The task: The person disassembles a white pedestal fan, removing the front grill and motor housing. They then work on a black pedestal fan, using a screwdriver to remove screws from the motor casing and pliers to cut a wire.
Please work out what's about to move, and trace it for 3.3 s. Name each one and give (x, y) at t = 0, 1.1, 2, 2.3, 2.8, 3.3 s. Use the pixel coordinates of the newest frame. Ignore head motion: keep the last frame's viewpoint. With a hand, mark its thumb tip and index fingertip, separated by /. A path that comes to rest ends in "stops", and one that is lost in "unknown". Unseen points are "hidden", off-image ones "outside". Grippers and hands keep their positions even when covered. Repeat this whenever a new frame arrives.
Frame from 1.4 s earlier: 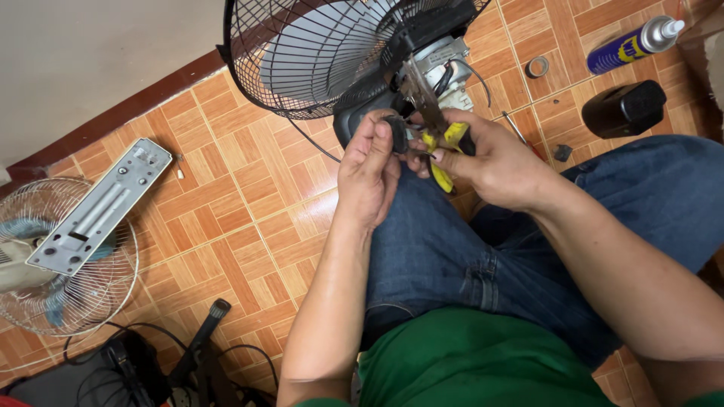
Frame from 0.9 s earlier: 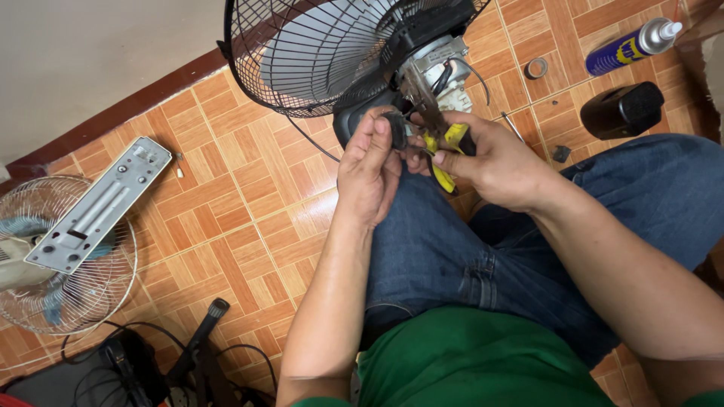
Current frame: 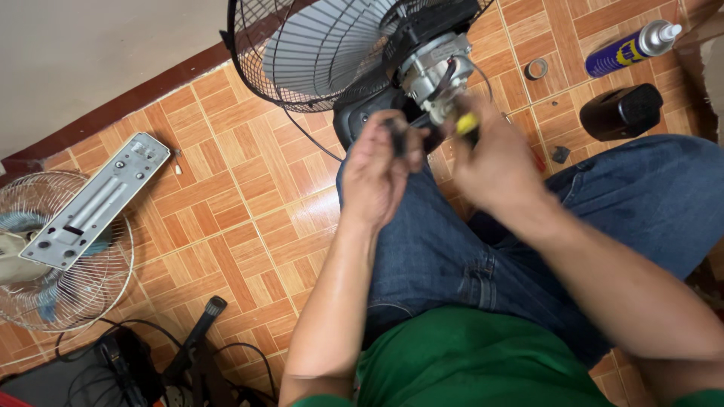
yellow and black handled pliers: (464, 122) (589, 162) (548, 157) (574, 168) hidden hidden
small black fan capacitor: (395, 136) (510, 144) (496, 140) (496, 140) (496, 140) hidden
left hand: (376, 128)/(399, 121) (519, 145)/(515, 146) (484, 129)/(475, 126) (547, 72)/(535, 68) outside (410, 99)/(400, 76)
right hand: (450, 129)/(446, 100) (565, 177)/(576, 162) (524, 168)/(549, 152) (594, 77)/(596, 67) outside (457, 103)/(467, 85)

